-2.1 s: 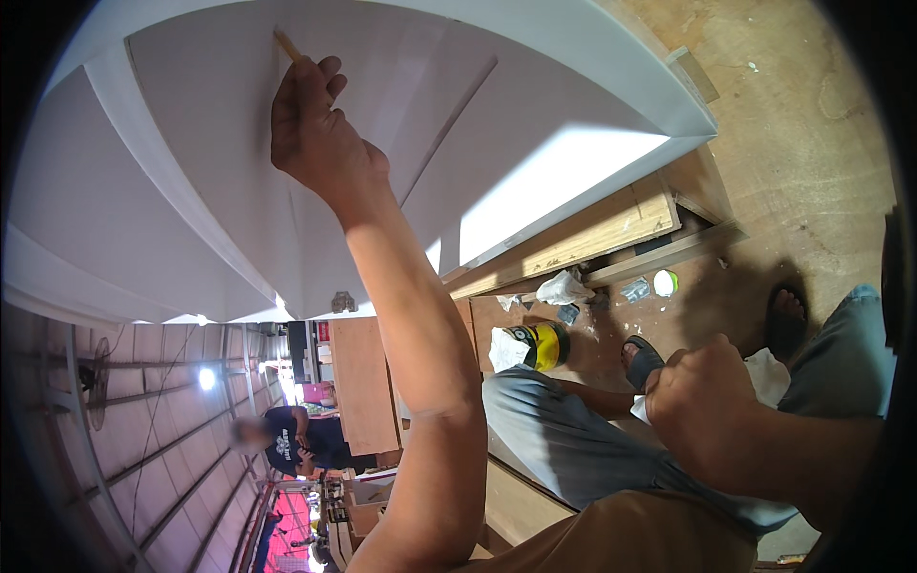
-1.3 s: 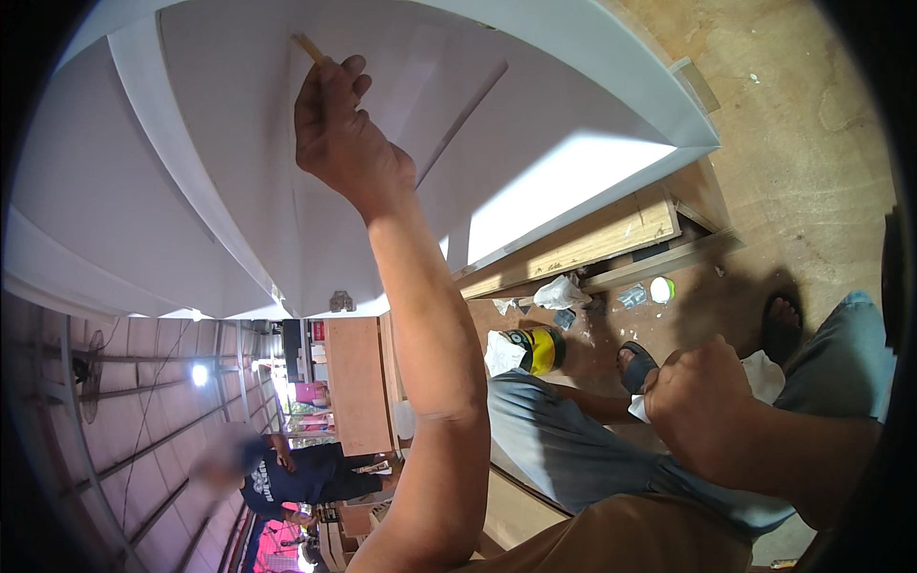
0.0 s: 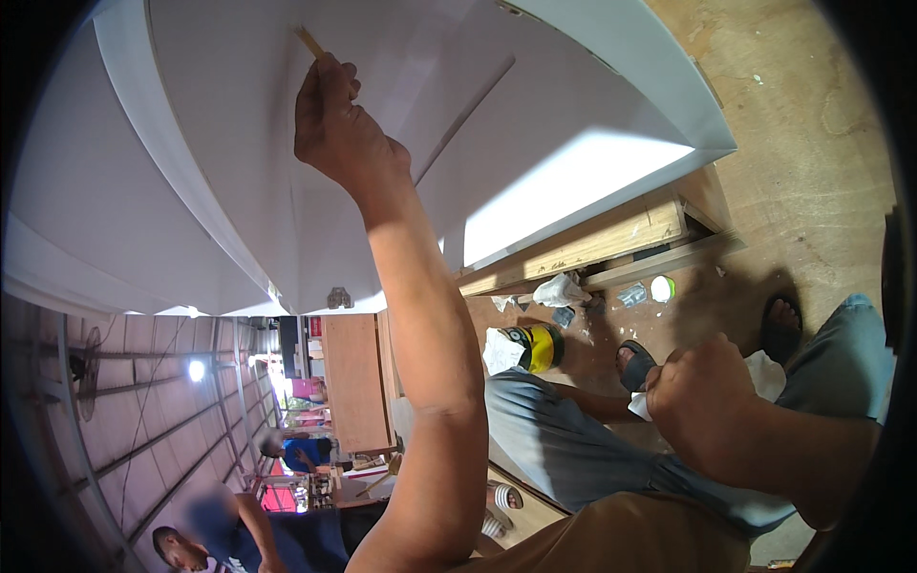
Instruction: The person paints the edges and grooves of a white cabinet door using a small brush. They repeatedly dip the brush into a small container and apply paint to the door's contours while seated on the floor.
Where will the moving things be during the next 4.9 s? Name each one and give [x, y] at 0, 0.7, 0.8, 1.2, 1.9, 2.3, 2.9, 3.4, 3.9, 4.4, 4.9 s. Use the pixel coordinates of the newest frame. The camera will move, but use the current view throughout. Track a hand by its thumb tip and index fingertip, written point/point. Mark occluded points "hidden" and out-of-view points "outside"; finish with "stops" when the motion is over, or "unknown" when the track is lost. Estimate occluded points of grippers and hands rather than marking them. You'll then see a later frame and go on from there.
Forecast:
small wooden-handled paintbrush: [309, 43] [300, 58] [299, 57] [305, 119] [302, 53] [299, 88] [297, 151] [554, 389] hidden hidden hidden
crumpled white wiping rag: [764, 375] [756, 372] [758, 371] [762, 374] [761, 375] [761, 373] [759, 368] [631, 344] [649, 314] [670, 308] [664, 318]
left hand: [329, 65]/[333, 60] [324, 86]/[321, 80] [321, 83]/[321, 77] [324, 138]/[322, 135] [327, 84]/[326, 78] [317, 111]/[322, 109] [312, 167]/[316, 165] [534, 393]/[538, 387] [649, 294]/[648, 293] [651, 289]/[650, 289] [648, 289]/[649, 280]
right hand: [681, 414]/[674, 400] [672, 409]/[668, 394] [674, 409]/[669, 395] [679, 412]/[674, 403] [683, 417]/[676, 402] [677, 411]/[673, 397] [672, 411]/[674, 395] [658, 369]/[671, 335] [662, 331]/[689, 309] [682, 332]/[709, 301] [677, 341]/[705, 305]

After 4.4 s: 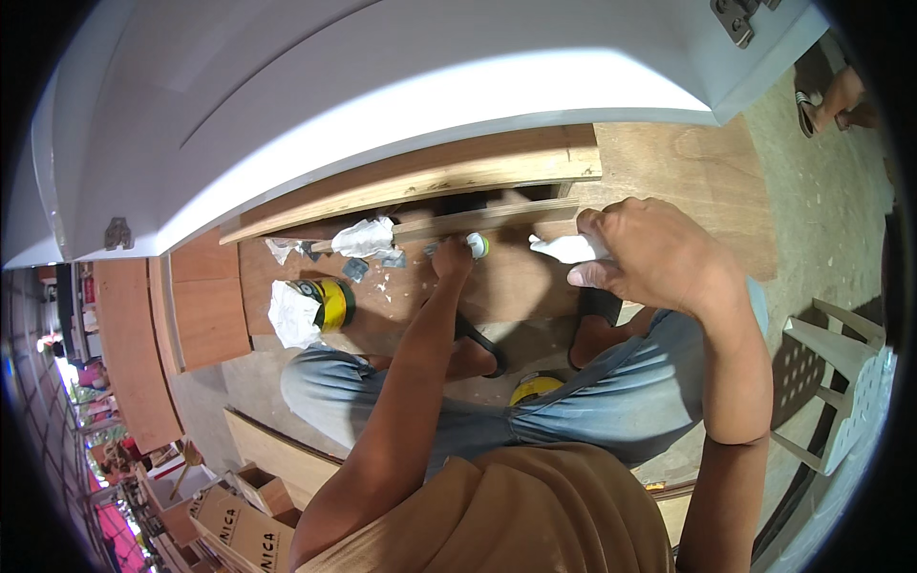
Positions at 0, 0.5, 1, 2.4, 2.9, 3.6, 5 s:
small wooden-handled paintbrush: hidden hidden [459, 254] [129, 176] [175, 8] [145, 6] hidden
crumpled white wiping rag: [569, 248] [562, 257] [545, 254] [489, 357] [630, 312] stops
left hand: [463, 244]/[460, 244] [461, 244]/[462, 235] [457, 254]/[452, 253] [131, 213]/[128, 205] [179, 26]/[181, 24] [151, 23]/[156, 21] outside
right hand: [585, 272]/[612, 246] [580, 280]/[608, 249] [567, 276]/[593, 245] [527, 355]/[529, 345] [552, 368]/[548, 356] [540, 350]/[546, 349] [546, 353]/[534, 330]

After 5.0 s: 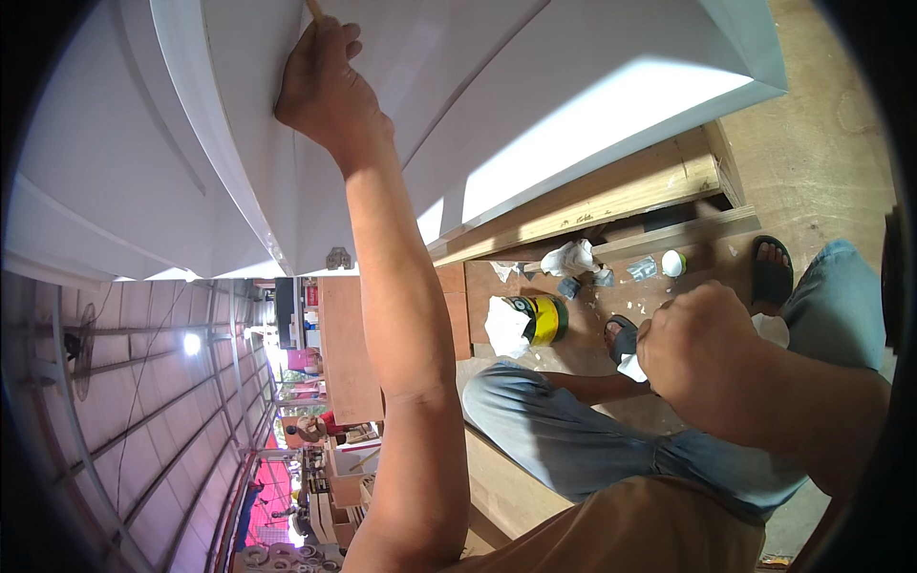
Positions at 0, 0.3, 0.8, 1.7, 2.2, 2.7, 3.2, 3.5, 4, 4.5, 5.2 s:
small wooden-handled paintbrush: [314, 9] [306, 57] [300, 124] [313, 15] outside [301, 78] [302, 134] [334, 197] [650, 275] [656, 269] [664, 262]
crumpled white wiping rag: [769, 331] [771, 327] [633, 363] [764, 329] [769, 330] [636, 359] [632, 356] [617, 360] [724, 389] [727, 383] [732, 379]
left hand: [330, 29]/[336, 24] [321, 75]/[325, 70] [311, 133]/[318, 133] [333, 24]/[341, 27] outside [317, 92]/[323, 87] [312, 144]/[317, 141] [340, 219]/[342, 212] [646, 274]/[647, 273] [664, 258]/[661, 257] [660, 262]/[658, 259]
right hand: [673, 374]/[666, 349] [676, 375]/[671, 347] [674, 379]/[679, 349] [667, 371]/[664, 362] [677, 371]/[671, 360] [671, 380]/[680, 343] [665, 381]/[679, 351] [651, 377]/[664, 360] [664, 448]/[666, 444] [656, 425]/[660, 425] [657, 423]/[665, 407]

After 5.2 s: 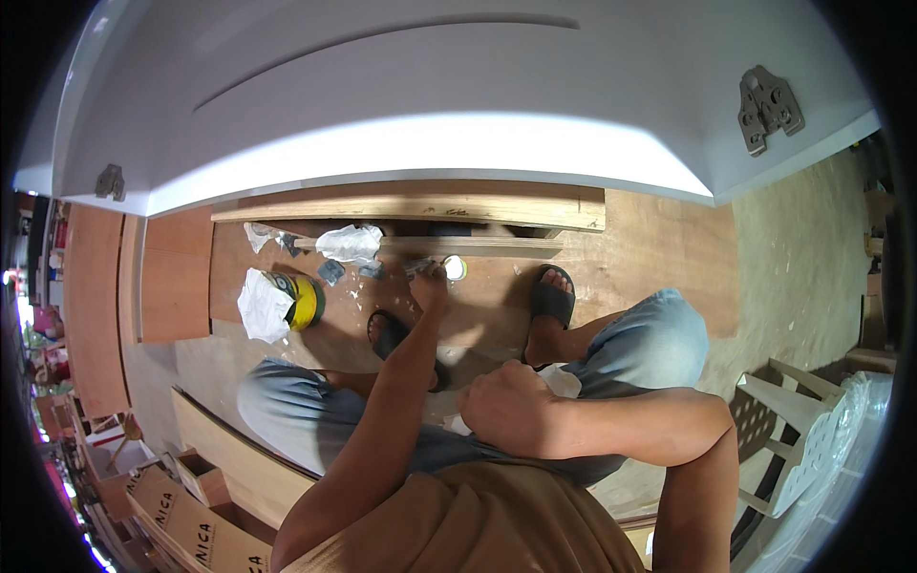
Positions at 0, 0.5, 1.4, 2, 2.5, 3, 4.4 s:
small wooden-handled paintbrush: [443, 268] [446, 282] [138, 117] [117, 88] [115, 74] hidden [117, 84]
crumpled white wiping rag: [559, 381] [453, 406] [424, 351] stops
left hand: [440, 268]/[436, 264] [436, 286]/[434, 283] [139, 143]/[141, 134] [117, 100]/[124, 85] [117, 84]/[125, 66] [108, 97]/[115, 83] [127, 85]/[128, 79]
right hand: [488, 422]/[491, 407] [472, 416]/[476, 389] [434, 363]/[444, 327] [424, 353]/[432, 326] [435, 356]/[431, 328] [435, 357]/[430, 331] [427, 359]/[428, 331]

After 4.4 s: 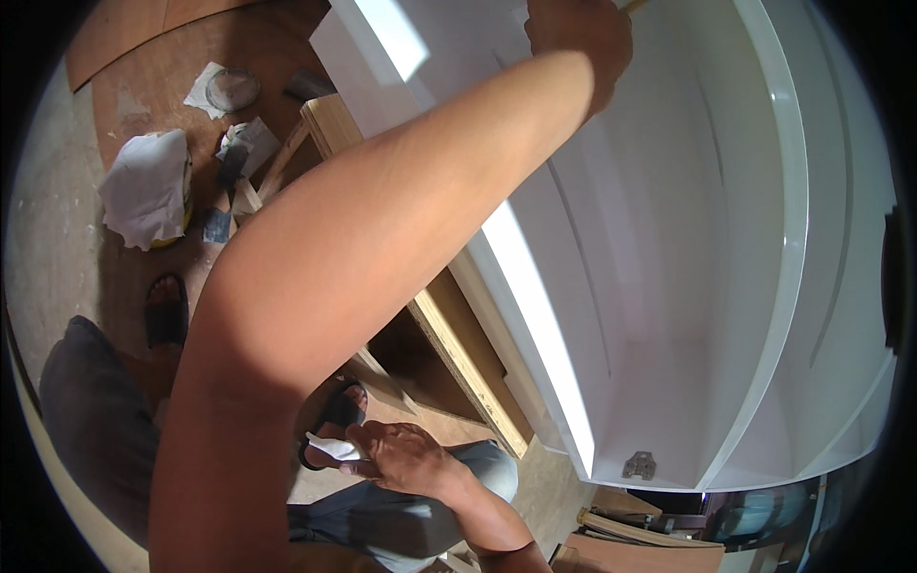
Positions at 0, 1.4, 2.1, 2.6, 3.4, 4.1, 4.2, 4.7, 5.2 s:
small wooden-handled paintbrush: [633, 6] hidden [715, 148] [721, 187] [711, 118] hidden hidden hidden hidden
left hand: [620, 17]/[628, 20] [669, 39]/[670, 47] [692, 159]/[691, 156] [700, 180]/[700, 178] [692, 129]/[690, 132] [705, 179]/[703, 179] [706, 146]/[701, 150] [669, 39]/[663, 42] [701, 239]/[699, 235]

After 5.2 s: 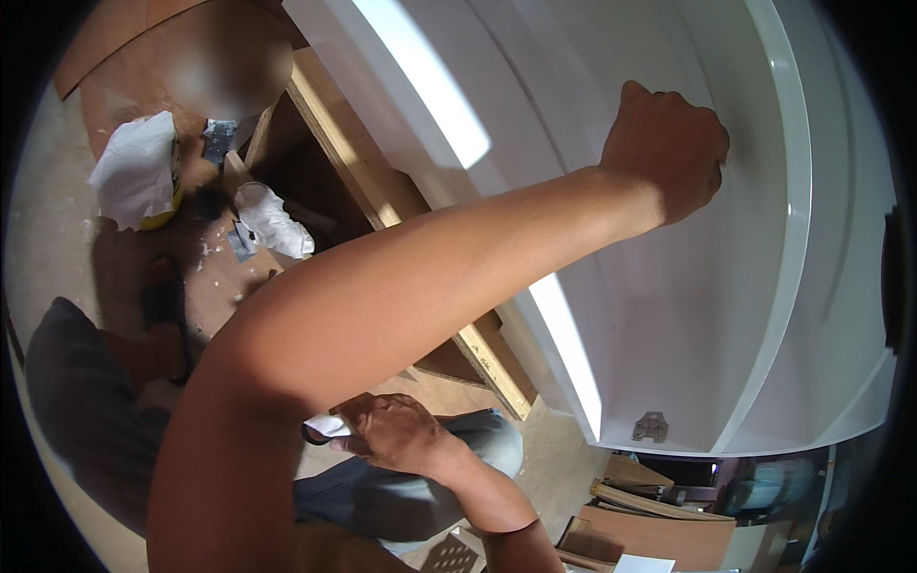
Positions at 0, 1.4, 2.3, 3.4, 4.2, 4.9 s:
small wooden-handled paintbrush: hidden hidden [315, 313] [231, 268] [698, 57] hidden
crumpled white wiping rag: [330, 425] [341, 484] [329, 483] [308, 454] [328, 445] [335, 450]
left hand: [704, 167]/[701, 165] [310, 307]/[309, 306] [312, 317]/[311, 312] [218, 273]/[220, 260] [673, 46]/[673, 55] [709, 135]/[706, 131]
right hand: [347, 445]/[348, 411] [364, 498]/[360, 466] [352, 494]/[352, 468] [331, 476]/[334, 444] [348, 459]/[349, 435] [335, 460]/[343, 435]

